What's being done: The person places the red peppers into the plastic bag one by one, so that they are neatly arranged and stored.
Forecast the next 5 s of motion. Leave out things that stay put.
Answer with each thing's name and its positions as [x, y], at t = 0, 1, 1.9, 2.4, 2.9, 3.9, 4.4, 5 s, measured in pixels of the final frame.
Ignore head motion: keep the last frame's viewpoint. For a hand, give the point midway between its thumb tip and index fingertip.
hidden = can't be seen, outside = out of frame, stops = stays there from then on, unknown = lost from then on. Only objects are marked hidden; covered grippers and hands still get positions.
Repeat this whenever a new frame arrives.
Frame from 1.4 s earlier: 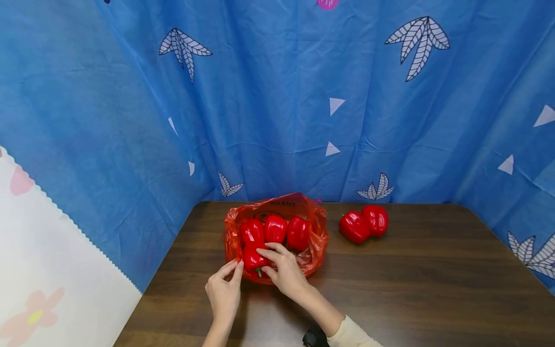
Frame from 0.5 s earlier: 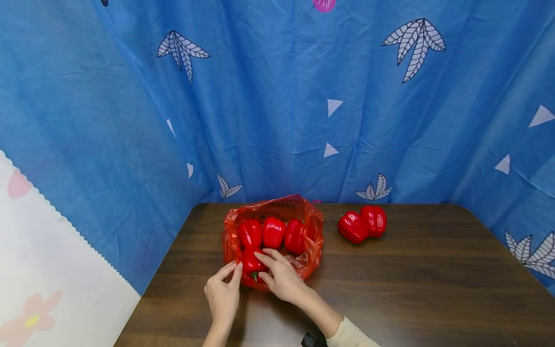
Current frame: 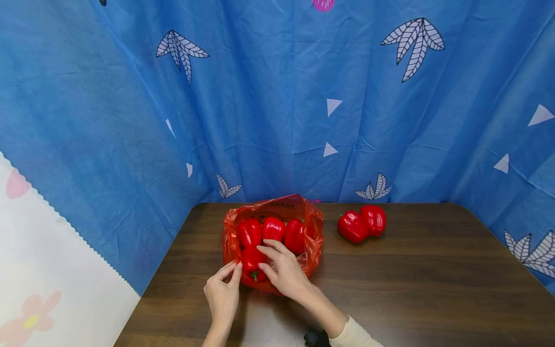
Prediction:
red bell pepper: [374, 220] [374, 220] [373, 219] [374, 219] [377, 219] [349, 202] [313, 209] [276, 230]
right hand: [256, 258] [371, 202] [381, 212] [380, 216] [385, 216] [359, 199] [320, 207] [278, 227]

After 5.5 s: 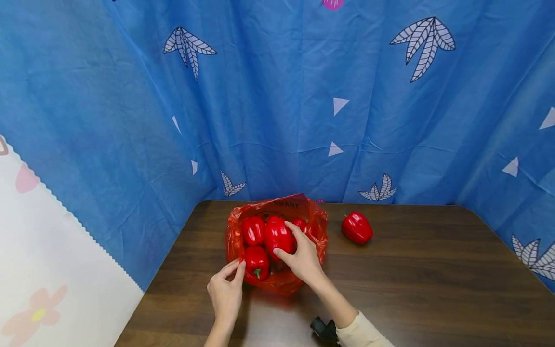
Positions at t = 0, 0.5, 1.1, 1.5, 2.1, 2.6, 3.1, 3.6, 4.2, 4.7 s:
red bell pepper: [279, 241] [279, 247] [277, 255] stops
right hand: [278, 237] [279, 245] [278, 253] [278, 255] [279, 253] [281, 247] [320, 213] [362, 205] [361, 219] [359, 223]

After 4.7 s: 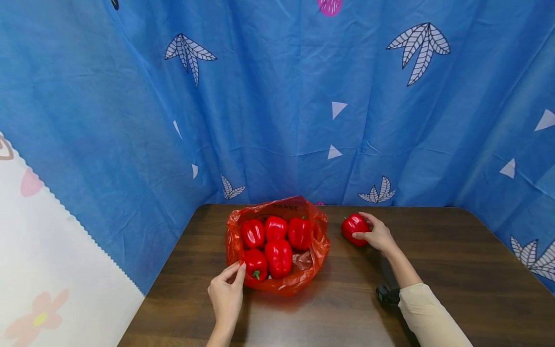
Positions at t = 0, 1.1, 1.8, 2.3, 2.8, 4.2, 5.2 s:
red bell pepper: [356, 229] [352, 213] [298, 226] [299, 237] [302, 240] [301, 251] [302, 253]
right hand: [359, 225] [359, 208] [302, 223] [298, 235] [303, 240] [300, 254] [303, 250]

